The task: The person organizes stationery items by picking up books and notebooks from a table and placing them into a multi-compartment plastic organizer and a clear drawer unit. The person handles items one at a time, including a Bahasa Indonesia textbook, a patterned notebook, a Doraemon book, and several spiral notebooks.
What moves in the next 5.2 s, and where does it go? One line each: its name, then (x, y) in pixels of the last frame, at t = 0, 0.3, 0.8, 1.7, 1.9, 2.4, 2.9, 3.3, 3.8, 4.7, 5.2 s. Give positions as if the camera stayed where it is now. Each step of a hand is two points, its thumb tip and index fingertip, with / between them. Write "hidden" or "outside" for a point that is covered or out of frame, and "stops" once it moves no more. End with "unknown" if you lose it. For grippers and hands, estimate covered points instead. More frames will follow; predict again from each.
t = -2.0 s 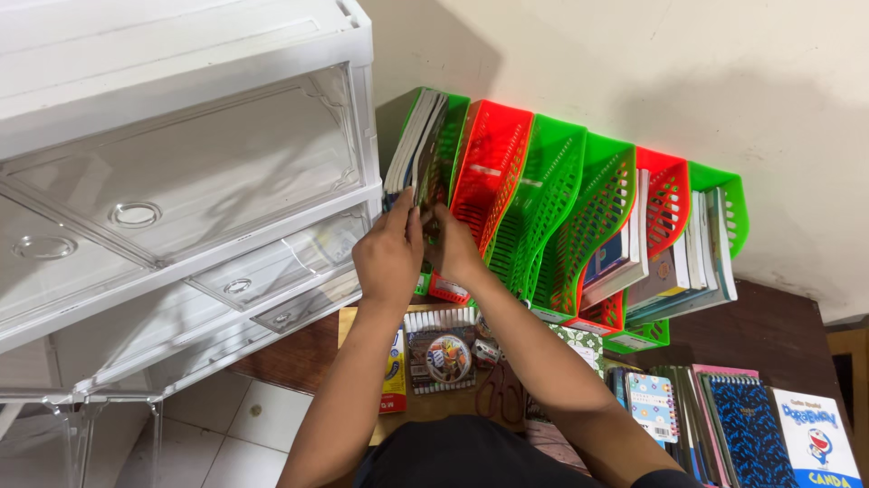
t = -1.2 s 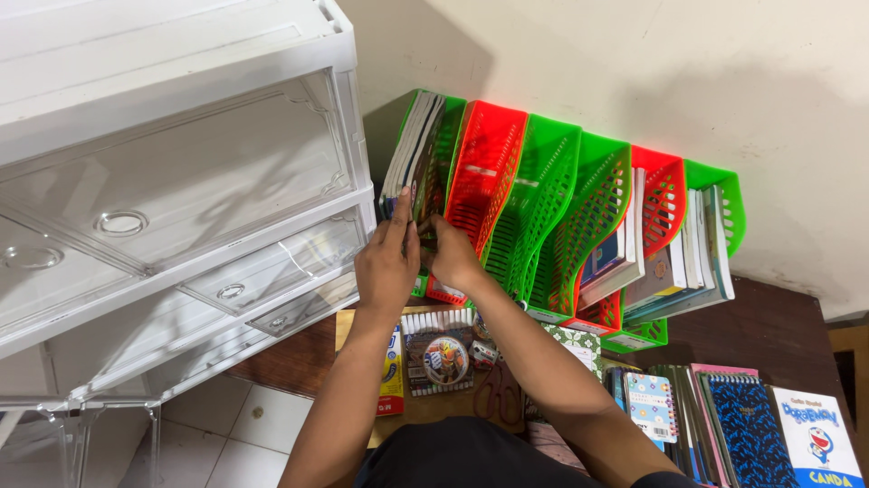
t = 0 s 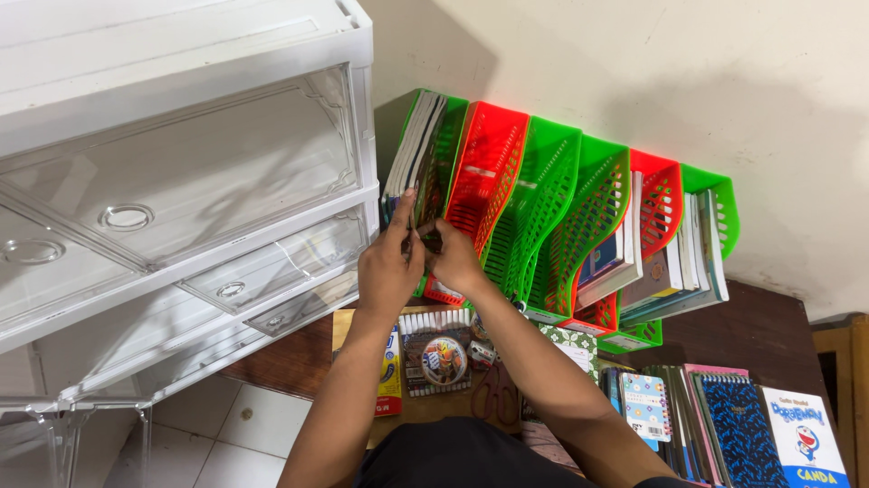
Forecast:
left hand: (416, 235)/(407, 189) (419, 235)/(409, 190) (417, 235)/(409, 191) (417, 236)/(409, 191) (416, 234)/(408, 191) (417, 226)/(409, 200) (416, 230)/(410, 204) (415, 231)/(412, 209) (409, 244)/(404, 227) (414, 233)/(414, 211) (414, 247)/(414, 220)
right hand: (417, 246)/(423, 235) (419, 247)/(423, 234) (417, 247)/(425, 236) (418, 245)/(423, 233) (415, 247)/(420, 236) (414, 249)/(422, 235) (414, 251)/(421, 240) (418, 254)/(423, 241) (414, 263)/(425, 218) (410, 247)/(425, 199) (409, 240)/(421, 187)

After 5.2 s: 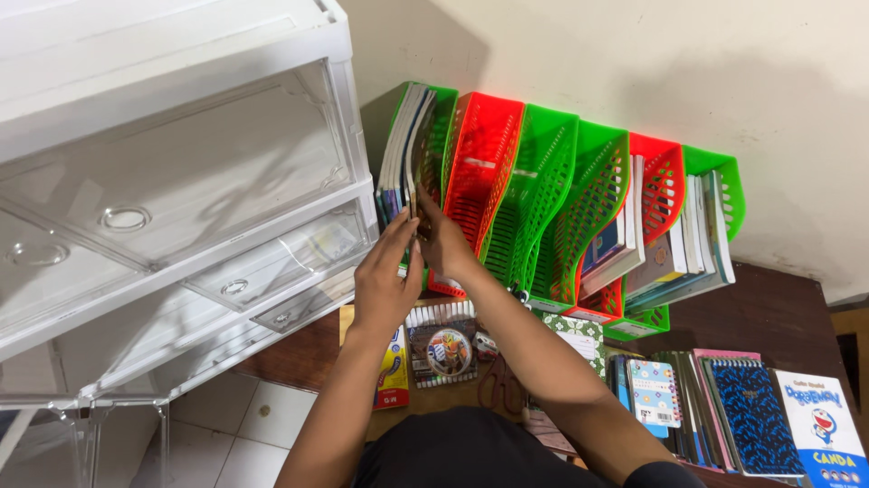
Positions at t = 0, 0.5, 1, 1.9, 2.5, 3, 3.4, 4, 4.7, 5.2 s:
olive-covered textbook: (417, 165) (425, 192) stops
Bahasa Indonesia textbook: hidden hidden outside outside outside outside outside outside outside (690, 467)
left hand: (416, 246)/(414, 219) (395, 275)/(393, 248) (425, 332)/(425, 307) outside/(650, 472) outside outside outside outside outside (639, 449)/(646, 437)
right hand: (412, 239)/(420, 184) (439, 278)/(443, 238) (527, 349)/(526, 322) outside outside outside outside outside outside outside

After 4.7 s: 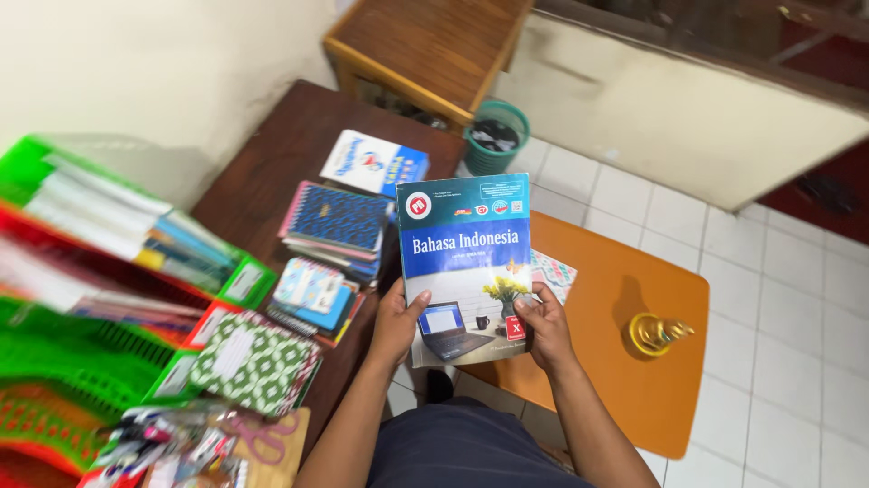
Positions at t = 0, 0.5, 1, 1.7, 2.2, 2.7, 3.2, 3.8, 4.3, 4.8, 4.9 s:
Bahasa Indonesia textbook: (466, 268) (333, 320) (195, 413) (74, 466) outside outside outside outside outside outside outside
left hand: (430, 291)/(431, 275) (290, 375)/(291, 355) outside/(140, 468) outside outside outside outside outside outside outside outside
right hand: (519, 301)/(520, 290) (404, 338)/(403, 324) (262, 412)/(255, 377) (134, 445)/(115, 411) (98, 451)/(71, 421) outside outside outside outside outside outside

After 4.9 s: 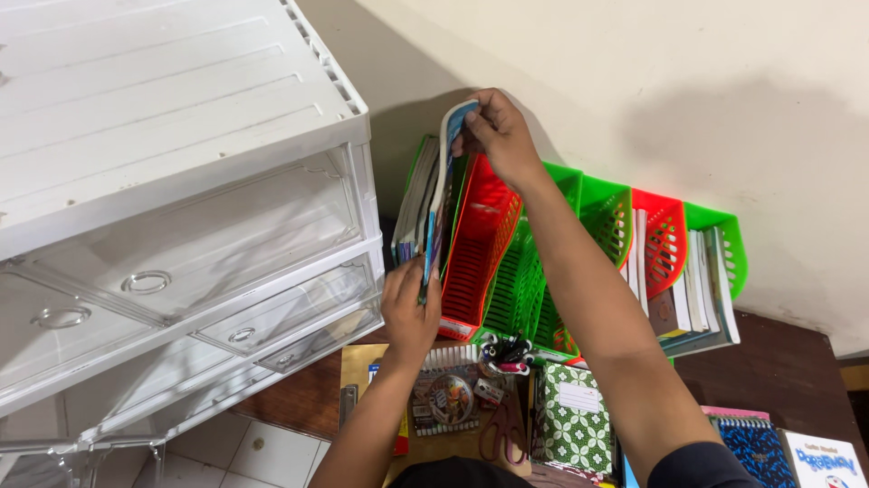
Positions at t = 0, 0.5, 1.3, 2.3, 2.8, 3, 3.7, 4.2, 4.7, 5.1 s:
Bahasa Indonesia textbook: (440, 201) (435, 209) (432, 212) (434, 207) (440, 226) stops
left hand: (434, 275)/(426, 257) (436, 273)/(420, 271) (432, 283)/(414, 282) (433, 317)/(412, 281) (427, 325)/(413, 284) (428, 331)/(422, 294) (540, 474)/(556, 451) outside outside outside
right hand: (470, 115)/(464, 107) (462, 133)/(459, 119) (462, 145)/(453, 138) (414, 264)/(435, 213) (458, 285)/(472, 249) (508, 335)/(514, 305) outside outside outside outside

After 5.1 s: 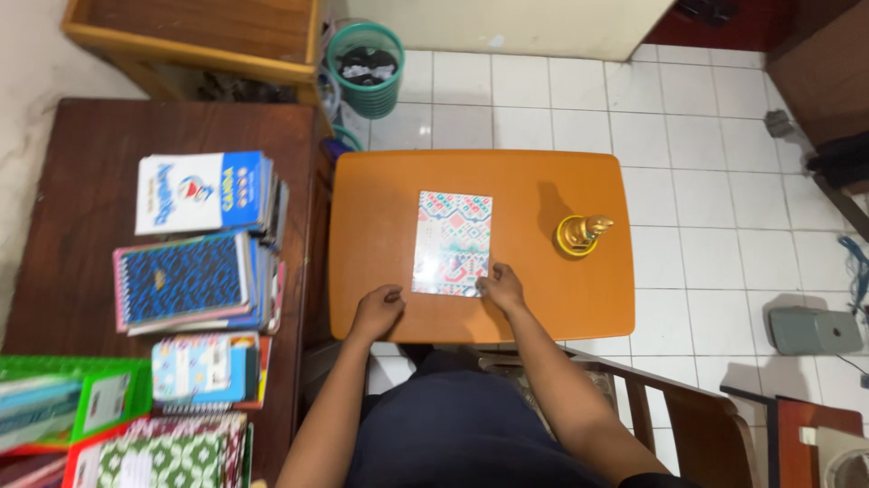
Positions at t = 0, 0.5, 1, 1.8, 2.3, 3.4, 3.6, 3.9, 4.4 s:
pink and teal patterned notebook: (452, 244) (459, 246) (452, 241) (344, 270) (178, 441) outside outside outside outside
left hand: (404, 298)/(400, 284) (435, 274)/(421, 264) (425, 270)/(421, 255) (296, 389)/(288, 370) outside outside outside outside outside
right hand: (471, 274)/(494, 256) (476, 265)/(489, 260) (473, 261)/(476, 262) (379, 322)/(378, 288) outside/(187, 478) outside outside outside outside

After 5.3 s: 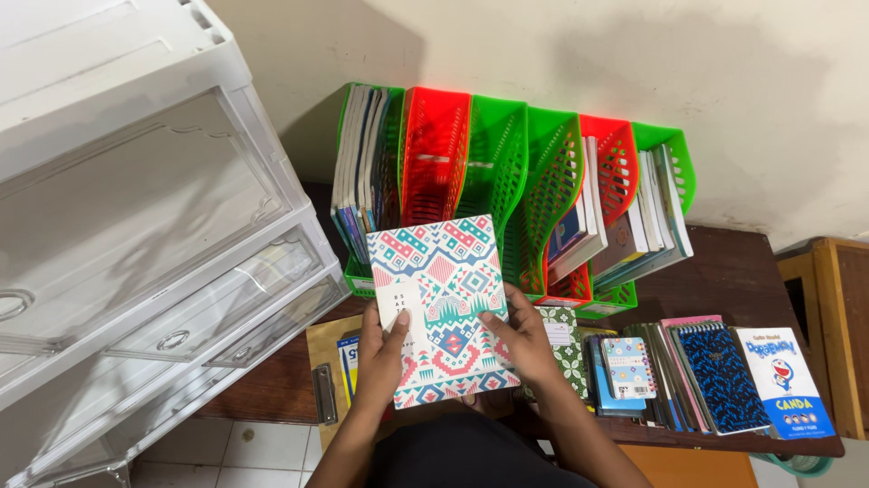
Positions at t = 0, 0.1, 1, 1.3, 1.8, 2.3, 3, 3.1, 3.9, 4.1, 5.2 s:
pink and teal patterned notebook: (443, 310) (442, 310) (442, 326) (436, 311) (420, 306) (411, 275) (592, 241) (609, 247) (639, 226) (628, 214) (614, 191)
left hand: (405, 313)/(403, 295) (404, 314)/(402, 293) (390, 299)/(401, 299) (392, 304)/(402, 301) (396, 318)/(379, 267) (372, 300)/(362, 258) (621, 339)/(620, 235) (649, 346)/(650, 236) (696, 295)/(698, 226) (680, 274)/(688, 224) (646, 216)/(644, 188)
right hand: (483, 313)/(485, 286) (481, 318)/(484, 285) (486, 320)/(485, 287) (482, 311)/(483, 273) (457, 291)/(452, 248) (448, 340)/(453, 285) (569, 335)/(590, 298) (582, 341)/(588, 314) (601, 303)/(601, 290) (590, 295)/(591, 282) (574, 265)/(607, 215)

